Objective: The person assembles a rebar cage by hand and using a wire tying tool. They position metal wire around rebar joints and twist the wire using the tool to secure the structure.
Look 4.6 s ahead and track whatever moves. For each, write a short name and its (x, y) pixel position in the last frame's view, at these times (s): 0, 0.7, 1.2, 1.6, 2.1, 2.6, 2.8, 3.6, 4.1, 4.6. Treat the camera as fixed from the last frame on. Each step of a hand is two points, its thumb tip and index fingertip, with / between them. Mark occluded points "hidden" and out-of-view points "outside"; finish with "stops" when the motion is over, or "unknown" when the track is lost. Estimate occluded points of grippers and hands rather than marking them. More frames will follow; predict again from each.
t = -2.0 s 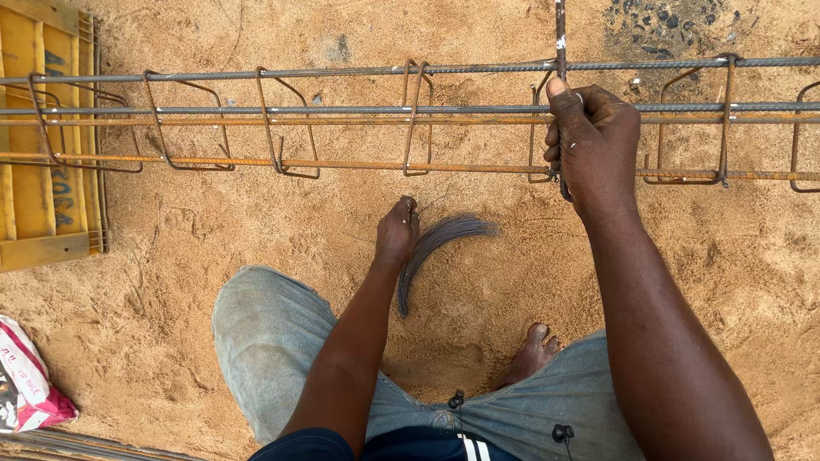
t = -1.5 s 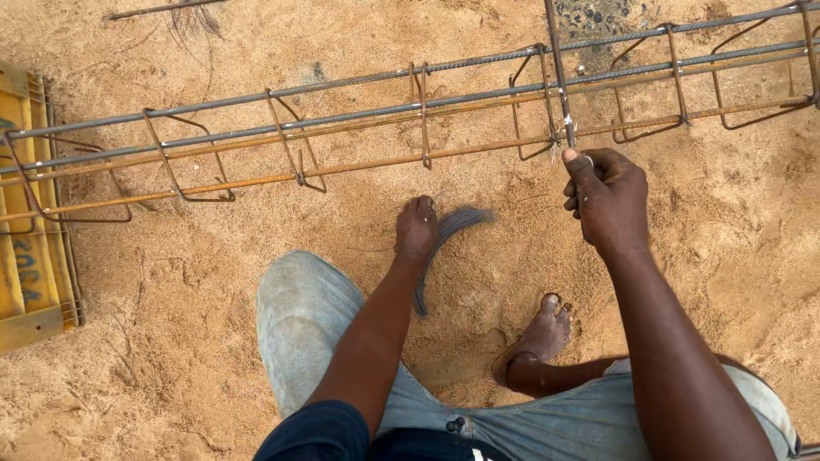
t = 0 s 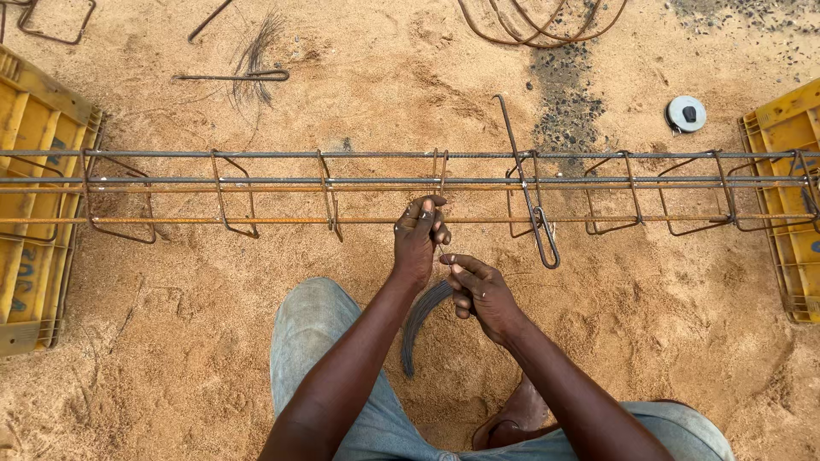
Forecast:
hooked metal wire tying tool: (524, 186) (524, 186) (524, 186) (524, 186) (529, 184) (482, 307) (476, 319) (534, 315) (589, 162) (588, 152)
thin piece of tie wire: (438, 243) (440, 234) (443, 220) (443, 230) (444, 225) (444, 217) stops
left hand: (430, 204)/(444, 206) (447, 212)/(436, 217) (443, 223)/(434, 223) (441, 225)/(432, 218) (448, 232)/(438, 223) (458, 221)/(434, 204) (450, 207)/(441, 218) (464, 232)/(450, 233) (441, 262)/(432, 259) (462, 259)/(459, 252)
right hand: (457, 269)/(443, 261) (451, 244)/(439, 242) (449, 234)/(450, 213) (443, 250)/(452, 239) (531, 232)/(540, 227) (489, 355)/(499, 368) (500, 352)/(503, 365) (535, 365)/(514, 377) (596, 190)/(609, 173) (605, 205)/(613, 201)

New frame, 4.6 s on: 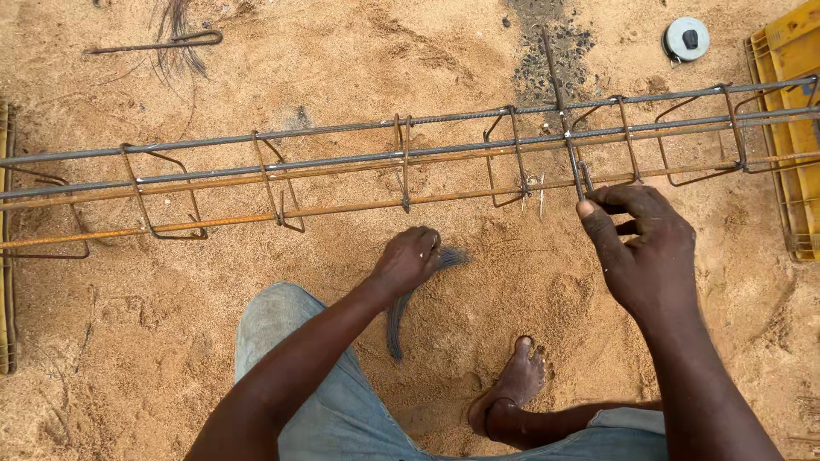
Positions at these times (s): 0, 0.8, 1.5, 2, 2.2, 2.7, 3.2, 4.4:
hooked metal wire tying tool: (565, 128) (550, 144) (550, 144) (550, 144) (550, 144) (550, 144) (550, 144) (481, 149)
thin piece of tie wire: hidden (469, 239) (400, 136) (397, 132) (394, 113) (404, 113) (405, 117) (393, 107)
left hand: (437, 251)/(433, 243) (447, 260)/(454, 256) (360, 122)/(347, 143) (403, 112)/(383, 134) (396, 117)/(385, 130) (392, 119)/(387, 133) (396, 127)/(389, 128) (383, 99)/(373, 104)
right hand: (585, 198)/(595, 190) (510, 195)/(466, 199) (427, 144)/(423, 141) (380, 162)/(381, 153) (380, 162)/(380, 153) (407, 114)/(419, 117) (405, 144)/(406, 130) (514, 179)/(537, 181)

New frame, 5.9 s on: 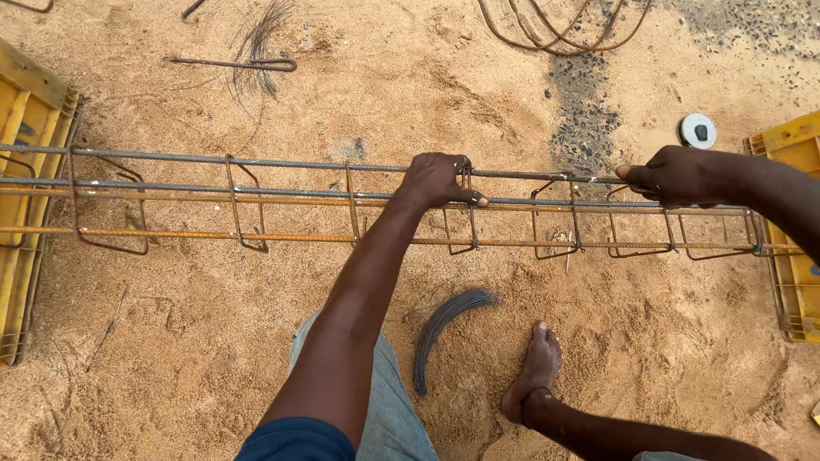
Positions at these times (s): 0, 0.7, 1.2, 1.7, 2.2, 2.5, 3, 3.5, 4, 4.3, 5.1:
hooked metal wire tying tool: (577, 178) (576, 194) (566, 195) (580, 172) (579, 187) (561, 186) stops
thin piece of tie wire: hidden hidden hidden hidden (449, 272) (473, 271) (473, 291) (393, 286) (352, 256) (363, 243) (359, 255)
left hand: (487, 210)/(462, 177) (483, 301)/(483, 293) (445, 285)/(441, 282) (447, 294)/(446, 292) (451, 272)/(446, 274) (471, 288)/(465, 278) (465, 293)/(463, 286) (379, 265)/(374, 258) (363, 238)/(347, 241) (363, 244)/(351, 248) (355, 249)/(340, 245)
right hand: (619, 169)/(663, 198) (620, 228)/(635, 229) (617, 200)/(637, 203) (596, 198)/(610, 207) (606, 189)/(631, 188) (486, 271)/(486, 264) (483, 293)/(479, 288) (422, 318)/(411, 310) (352, 266)/(344, 262) (403, 223)/(374, 226) (371, 277)/(380, 259)

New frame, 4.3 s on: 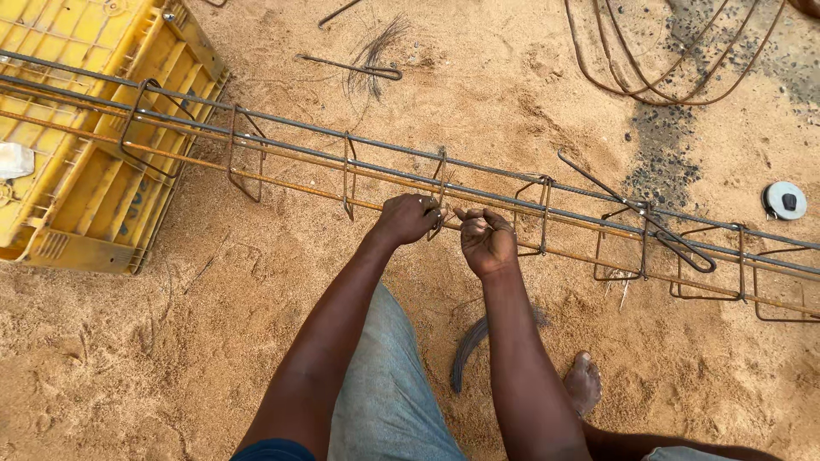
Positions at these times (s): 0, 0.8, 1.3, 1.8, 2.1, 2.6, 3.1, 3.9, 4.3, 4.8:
hooked metal wire tying tool: (638, 210) (638, 210) (638, 210) (642, 187) (502, 259) (485, 308) (466, 320) (484, 275) (589, 206) (604, 208)
thin piece of tie wire: (447, 220) (443, 229) (438, 231) (440, 223) (438, 219) (439, 223) (441, 222) (436, 219) (405, 219) (405, 219)
left hand: (448, 221)/(435, 225) (441, 223)/(427, 218) (445, 230)/(434, 222) (451, 230)/(434, 218) (456, 238)/(433, 215) (459, 216)/(435, 211) (454, 211)/(435, 215) (448, 214)/(436, 220) (469, 290)/(466, 285) (472, 300)/(468, 295)
right hand: (486, 209)/(458, 208) (451, 248)/(462, 235) (532, 214)/(534, 225) (638, 208)/(646, 217) (505, 288)/(505, 290) (495, 342)/(506, 335) (498, 363)/(487, 385) (516, 319)/(513, 352) (613, 248)/(631, 237) (612, 216)/(628, 212)

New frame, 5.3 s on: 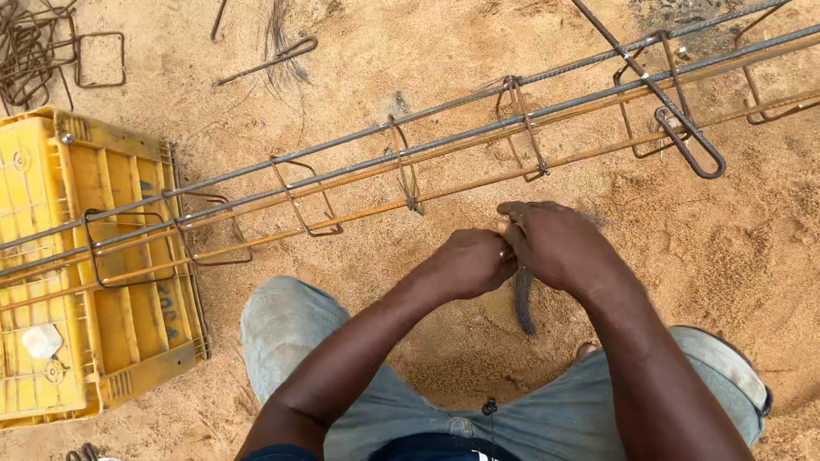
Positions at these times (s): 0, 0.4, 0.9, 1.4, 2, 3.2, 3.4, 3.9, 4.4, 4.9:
hooked metal wire tying tool: (641, 74) (641, 74) (641, 74) (641, 74) (641, 74) (641, 74) (641, 74) (641, 74) (641, 74) (622, 80)
thin piece of tie wire: (511, 243) (394, 237) (387, 200) (376, 97) (389, 126) (381, 118) (386, 119) (382, 114) (380, 106) (381, 99)
left hand: (506, 258)/(502, 259) (379, 242)/(383, 237) (368, 190)/(367, 185) (331, 45)/(332, 82) (398, 110)/(391, 129) (389, 116)/(370, 113) (390, 118)/(370, 112) (394, 115)/(381, 131) (387, 121)/(383, 116) (378, 109)/(378, 110)
right hand: (497, 221)/(498, 200) (409, 239)/(413, 236) (420, 225)/(415, 216) (413, 135)/(416, 124) (391, 148)/(394, 142) (411, 128)/(389, 104) (393, 132)/(400, 119) (399, 119)/(399, 106) (465, 60)/(457, 88) (633, 92)/(650, 90)

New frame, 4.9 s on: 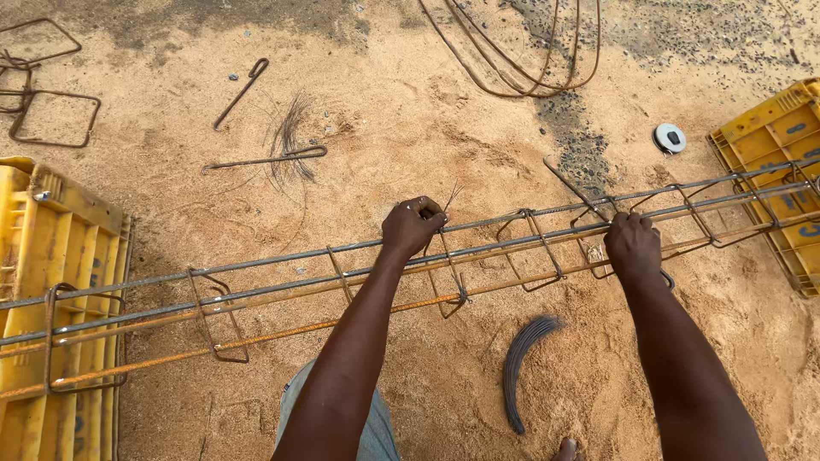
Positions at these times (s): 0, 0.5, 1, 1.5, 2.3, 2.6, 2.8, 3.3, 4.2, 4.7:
hooked metal wire tying tool: (605, 219) (497, 262) (528, 211) (513, 208) (524, 245) (537, 249) (663, 294) (765, 300) (681, 283) (649, 276)
curved bundle of tie wires: (512, 361) (512, 361) (512, 361) (512, 361) (512, 361) (512, 361) (512, 361) (529, 350) (413, 377) (402, 375)
thin piece of tie wire: (448, 210) (444, 214) (445, 226) (439, 226) stops
left hand: (445, 218)/(439, 218) (451, 218)/(437, 214) (437, 227)/(432, 221) (428, 229)/(437, 227) (433, 227)/(434, 234) (430, 228)/(432, 229) (443, 228)/(446, 210) (538, 375)/(514, 348) (420, 370)/(409, 368) (411, 360)/(399, 353)
right hand: (616, 228)/(625, 228) (527, 271)/(538, 292) (568, 214)/(591, 199) (568, 207)/(598, 202) (562, 251)/(601, 276) (560, 271)/(569, 296) (646, 341)/(613, 357) (687, 329)/(650, 342) (620, 284)/(594, 303) (616, 294)/(590, 311)

